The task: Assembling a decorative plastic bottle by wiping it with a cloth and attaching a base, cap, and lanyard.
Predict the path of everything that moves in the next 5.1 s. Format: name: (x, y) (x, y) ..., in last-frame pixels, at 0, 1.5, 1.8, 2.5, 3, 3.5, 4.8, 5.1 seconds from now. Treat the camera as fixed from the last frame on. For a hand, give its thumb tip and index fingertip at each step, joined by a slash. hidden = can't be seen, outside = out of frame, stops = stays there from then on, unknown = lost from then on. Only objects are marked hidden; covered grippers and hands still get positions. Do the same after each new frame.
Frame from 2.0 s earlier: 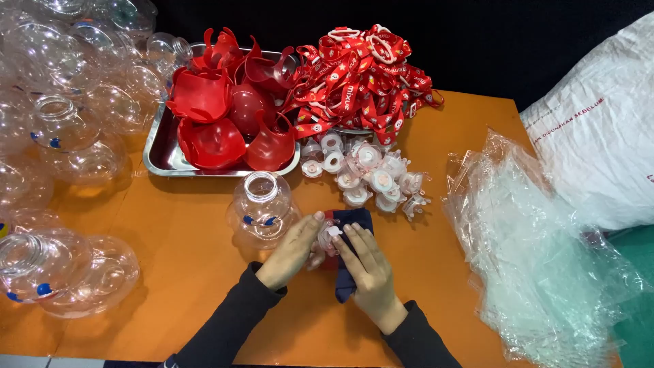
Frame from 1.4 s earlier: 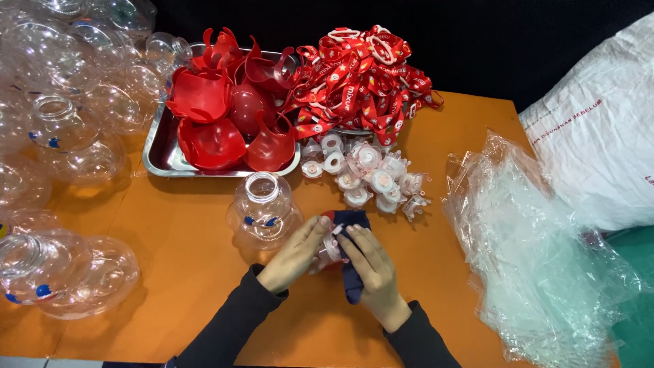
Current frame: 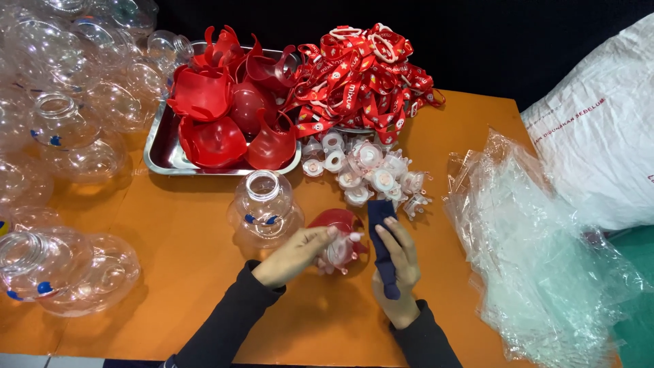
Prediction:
clear plastic bottle cap: (338, 250) (336, 243) (338, 243) (340, 246) (336, 241) (337, 242) (330, 238) (325, 232)
navy blue cloth: (383, 248) (383, 253) (384, 233) (387, 242) (396, 234) (396, 234) (349, 230) (343, 228)
left hand: (331, 233)/(342, 257) (338, 248)/(342, 241) (339, 246)/(342, 241) (338, 246)/(333, 248) (336, 248)/(334, 240) (339, 246)/(333, 245) (329, 236)/(339, 225) (328, 231)/(335, 213)
right hand: (391, 247)/(377, 230) (387, 253)/(376, 238) (383, 240)/(377, 220) (369, 255)/(372, 218) (344, 245)/(340, 223) (342, 244)/(339, 224) (360, 261)/(351, 229) (343, 241)/(340, 220)

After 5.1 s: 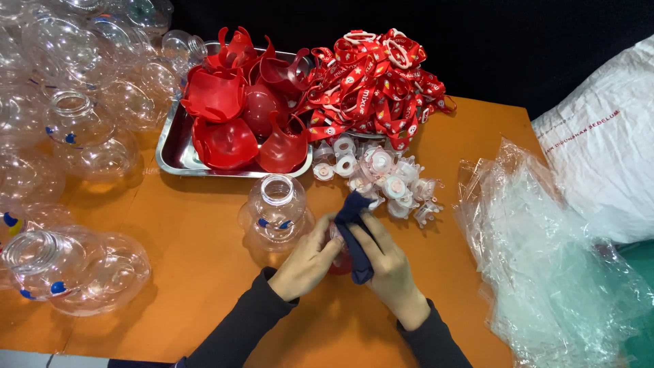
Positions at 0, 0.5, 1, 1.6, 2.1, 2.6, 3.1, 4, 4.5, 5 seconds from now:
clear plastic bottle cap: (336, 237) (331, 236) (329, 236) (338, 247) (339, 249) (333, 244) (340, 256) (337, 254) (344, 247) (346, 263)
navy blue cloth: (355, 234) (354, 235) (354, 243) (361, 241) (366, 236) (366, 241) (356, 239) (366, 238) (378, 237) (358, 244)
left hand: (340, 237)/(346, 218) (334, 241)/(338, 231) (330, 241)/(332, 228) (340, 247)/(346, 233) (338, 247)/(346, 251) (329, 238)/(340, 230) (337, 246)/(330, 259) (332, 242)/(342, 253) (351, 264)/(336, 233) (343, 256)/(352, 254)
right hand: (353, 247)/(352, 225) (353, 252)/(349, 235) (355, 260)/(351, 246) (357, 255)/(354, 242) (365, 257)/(360, 241) (375, 281)/(362, 252) (355, 257)/(349, 244) (365, 265)/(360, 250) (390, 254)/(377, 238) (358, 262)/(354, 253)

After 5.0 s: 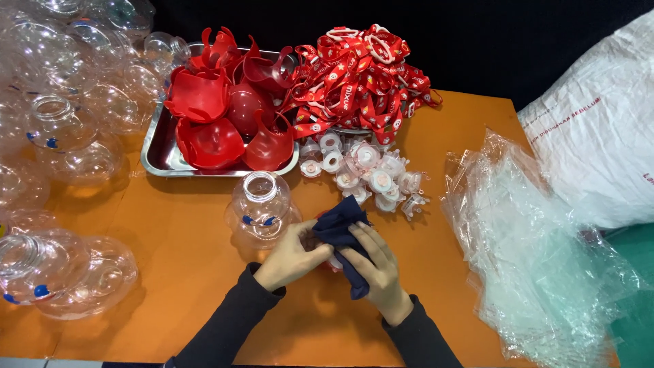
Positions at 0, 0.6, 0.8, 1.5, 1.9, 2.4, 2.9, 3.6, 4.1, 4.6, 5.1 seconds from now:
clear plastic bottle cap: (333, 258) (334, 259) (331, 257) (330, 238) (336, 234) (343, 242) (343, 248) (351, 237) (342, 231) (352, 249) (344, 253)
navy blue cloth: (344, 238) (347, 234) (348, 233) (390, 225) (367, 229) (359, 232) (359, 239) (380, 243) (385, 228) (377, 244) (373, 253)
left hand: (329, 250)/(339, 248) (342, 238)/(340, 252) (340, 231)/(337, 258) (323, 218)/(334, 225) (321, 226)/(332, 220) (343, 241)/(349, 227) (342, 246)/(354, 229) (343, 241)/(352, 222) (332, 234)/(335, 211) (342, 246)/(351, 232) (326, 234)/(358, 244)
right hand: (345, 256)/(341, 247) (345, 256)/(344, 240) (347, 255)/(343, 239) (397, 258)/(388, 230) (375, 236)/(369, 215) (368, 256)/(363, 226) (366, 264)/(354, 238) (368, 248)/(392, 208) (387, 222)/(385, 216) (381, 231)/(372, 226) (368, 242)/(361, 236)

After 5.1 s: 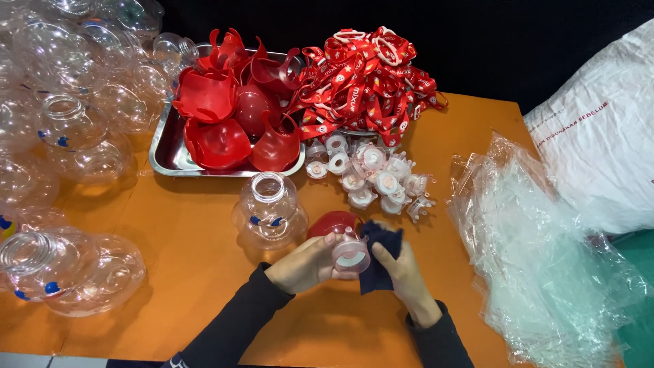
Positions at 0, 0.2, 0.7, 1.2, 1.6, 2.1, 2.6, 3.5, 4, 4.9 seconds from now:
clear plastic bottle cap: (350, 256) (346, 240) (350, 239) (351, 240) (353, 243) (357, 242) (355, 244) (348, 248) (345, 245) (348, 250)
navy blue cloth: (379, 256) (388, 248) (368, 259) (365, 260) (372, 256) (378, 251) (377, 250) (374, 258) (363, 264) (369, 257)
left hand: (332, 236)/(365, 246) (332, 230)/(357, 235) (347, 242)/(350, 226) (348, 243)/(355, 224) (352, 249)/(358, 226) (349, 252)/(354, 215) (349, 255)/(359, 222) (352, 267)/(356, 227) (352, 259)/(353, 222) (349, 268)/(355, 222)
right hand: (374, 244)/(366, 239) (387, 234)/(385, 227) (360, 262)/(358, 249) (361, 269)/(357, 254) (383, 258)/(365, 240) (378, 252)/(377, 227) (374, 249)/(374, 225) (368, 254)/(369, 236) (358, 265)/(355, 251) (359, 254)/(361, 237)

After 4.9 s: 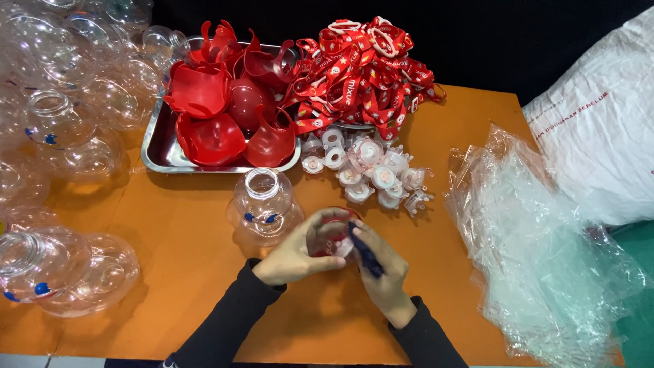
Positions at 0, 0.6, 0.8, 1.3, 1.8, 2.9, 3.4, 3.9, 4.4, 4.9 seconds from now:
clear plastic bottle cap: (343, 245) (345, 247) (343, 245) (350, 246) (340, 243) (346, 245) (335, 226) (346, 232) (345, 230) (344, 222)
left hand: (345, 263)/(350, 216) (350, 264)/(357, 216) (347, 262)/(355, 212) (349, 256)/(354, 224) (341, 257)/(350, 213) (341, 248)/(353, 217) (330, 227)/(344, 219) (335, 236)/(351, 219) (339, 240)/(349, 210) (337, 234)/(345, 204)
right hand: (355, 248)/(356, 232) (358, 251)/(359, 234) (352, 248)/(355, 229) (363, 256)/(363, 243) (367, 257)/(356, 234) (359, 248)/(364, 227) (374, 256)/(370, 243) (358, 253)/(351, 241) stops

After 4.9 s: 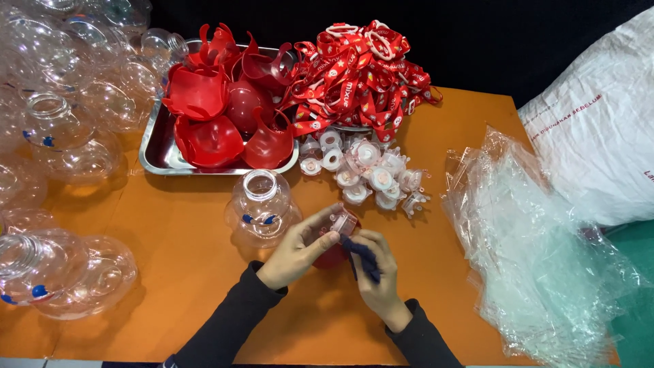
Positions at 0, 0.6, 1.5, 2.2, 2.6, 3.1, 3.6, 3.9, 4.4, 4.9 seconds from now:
clear plastic bottle cap: (342, 223) (341, 225) (325, 246) (339, 229) (339, 229) (339, 232) (340, 232) (336, 239) stops
navy blue cloth: (362, 257) (358, 260) (351, 255) (358, 256) (359, 262) (368, 259) (359, 260) (358, 260) (363, 270) (358, 263)
left hand: (335, 235)/(343, 206) (334, 236)/(339, 206) (329, 222)/(328, 241) (339, 239)/(343, 216) (342, 247)/(342, 205) (339, 248)/(341, 210) (339, 245)/(345, 230) (330, 255)/(341, 223) (336, 257)/(348, 215) (334, 246)/(335, 236)

